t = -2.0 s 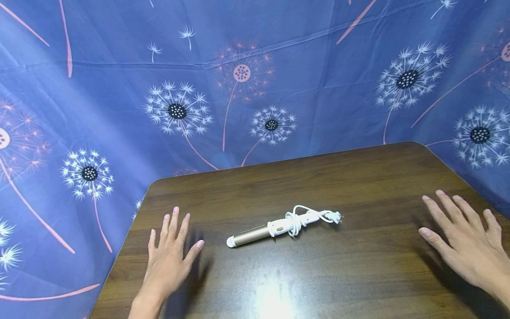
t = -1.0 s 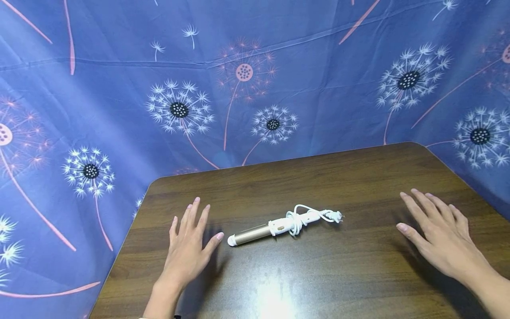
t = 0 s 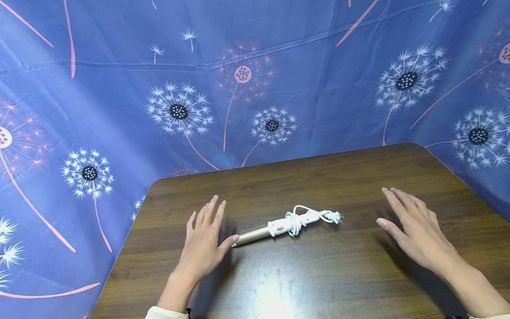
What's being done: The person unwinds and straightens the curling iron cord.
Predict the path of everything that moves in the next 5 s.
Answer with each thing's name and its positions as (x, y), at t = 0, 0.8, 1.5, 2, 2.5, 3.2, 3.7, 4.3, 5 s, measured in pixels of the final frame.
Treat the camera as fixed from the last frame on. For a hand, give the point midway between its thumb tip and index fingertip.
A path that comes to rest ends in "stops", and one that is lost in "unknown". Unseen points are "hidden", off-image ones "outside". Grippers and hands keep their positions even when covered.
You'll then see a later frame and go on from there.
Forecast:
left hand: (235, 220) (252, 220) (264, 230) (268, 235) (269, 236) (266, 234) (266, 235) (268, 230) (277, 235)
right hand: (389, 206) (376, 205) (366, 207) (361, 208) (355, 208) (352, 211) (349, 211) (353, 209) (356, 199)

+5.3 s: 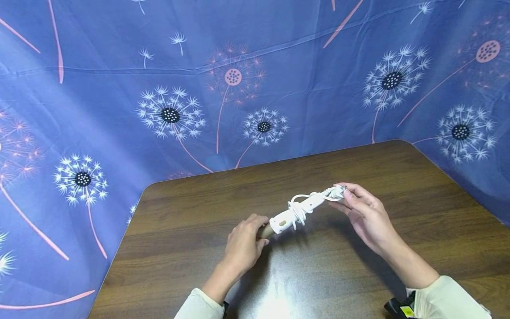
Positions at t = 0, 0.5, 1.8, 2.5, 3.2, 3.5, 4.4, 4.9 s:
white and gold curling iron with cord: (283, 221) (285, 222) (286, 220) (285, 217) (285, 219) (287, 222) (288, 231) (277, 223)
left hand: (274, 235) (277, 238) (278, 236) (279, 235) (280, 239) (285, 243) (277, 246) (269, 243)
right hand: (347, 193) (345, 189) (333, 185) (332, 190) (329, 196) (328, 197) (342, 186) (356, 173)

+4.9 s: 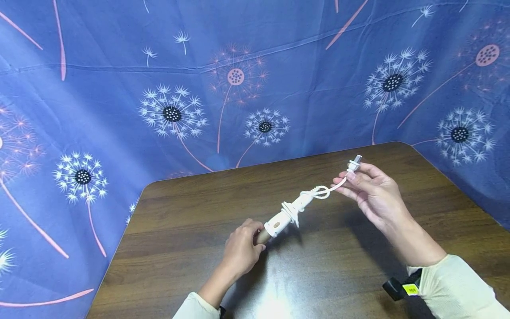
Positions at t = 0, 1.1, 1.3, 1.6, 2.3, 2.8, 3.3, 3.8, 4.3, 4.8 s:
white and gold curling iron with cord: (279, 222) (273, 229) (270, 230) (261, 227) (236, 209) (230, 212) (225, 214) (218, 212) stops
left hand: (270, 242) (259, 244) (254, 243) (242, 236) (226, 228) (215, 228) (208, 228) (201, 227) stops
right hand: (357, 173) (368, 161) (373, 154) (384, 151) (400, 158) (413, 154) (437, 149) (450, 150) (428, 166) (414, 172)

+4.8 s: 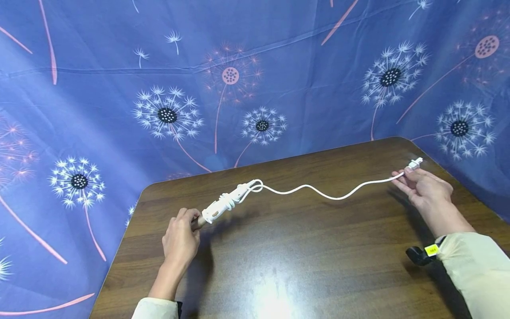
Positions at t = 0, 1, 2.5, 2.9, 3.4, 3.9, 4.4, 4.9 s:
white and gold curling iron with cord: (215, 210) (217, 205) (220, 204) (221, 204) (221, 205) (222, 204) (225, 203) (228, 203)
left hand: (201, 225) (203, 222) (207, 220) (207, 220) (207, 221) (208, 220) (212, 220) (215, 218)
right hand: (413, 168) (399, 182) (395, 183) (391, 172) (368, 166) (343, 165) (323, 169) (305, 174)

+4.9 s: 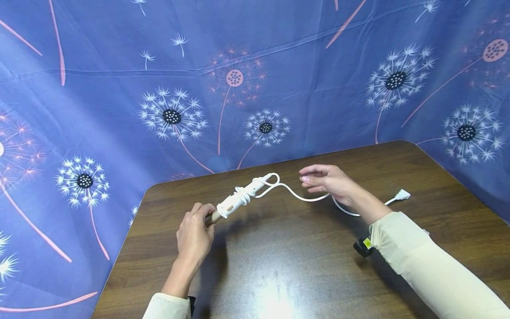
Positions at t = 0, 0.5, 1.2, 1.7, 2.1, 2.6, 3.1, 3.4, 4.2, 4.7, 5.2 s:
white and gold curling iron with cord: (230, 205) (232, 204) (234, 206) (241, 213) (231, 210) (220, 201) (229, 207) (230, 213) (209, 202) (209, 196) (213, 194)
left hand: (217, 220) (219, 220) (221, 221) (224, 227) (216, 224) (209, 220) (215, 223) (214, 227) (195, 223) (198, 217) (202, 215)
right hand: (308, 177) (292, 187) (296, 186) (304, 172) (314, 175) (322, 186) (321, 165) (325, 149) (335, 170) (328, 182) (323, 181)

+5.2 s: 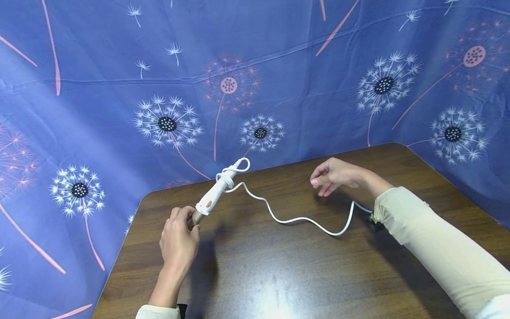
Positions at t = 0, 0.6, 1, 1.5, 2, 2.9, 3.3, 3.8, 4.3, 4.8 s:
white and gold curling iron with cord: (210, 199) (214, 200) (217, 200) (223, 198) (227, 197) (241, 212) (225, 205) (214, 198) (226, 209) (222, 214)
left hand: (198, 221) (203, 221) (206, 222) (212, 220) (216, 220) (225, 231) (214, 229) (206, 223) (213, 229) (206, 232)
right hand: (317, 184) (302, 183) (285, 183) (269, 186) (265, 195) (277, 168) (290, 163) (295, 174) (300, 159) (312, 146)

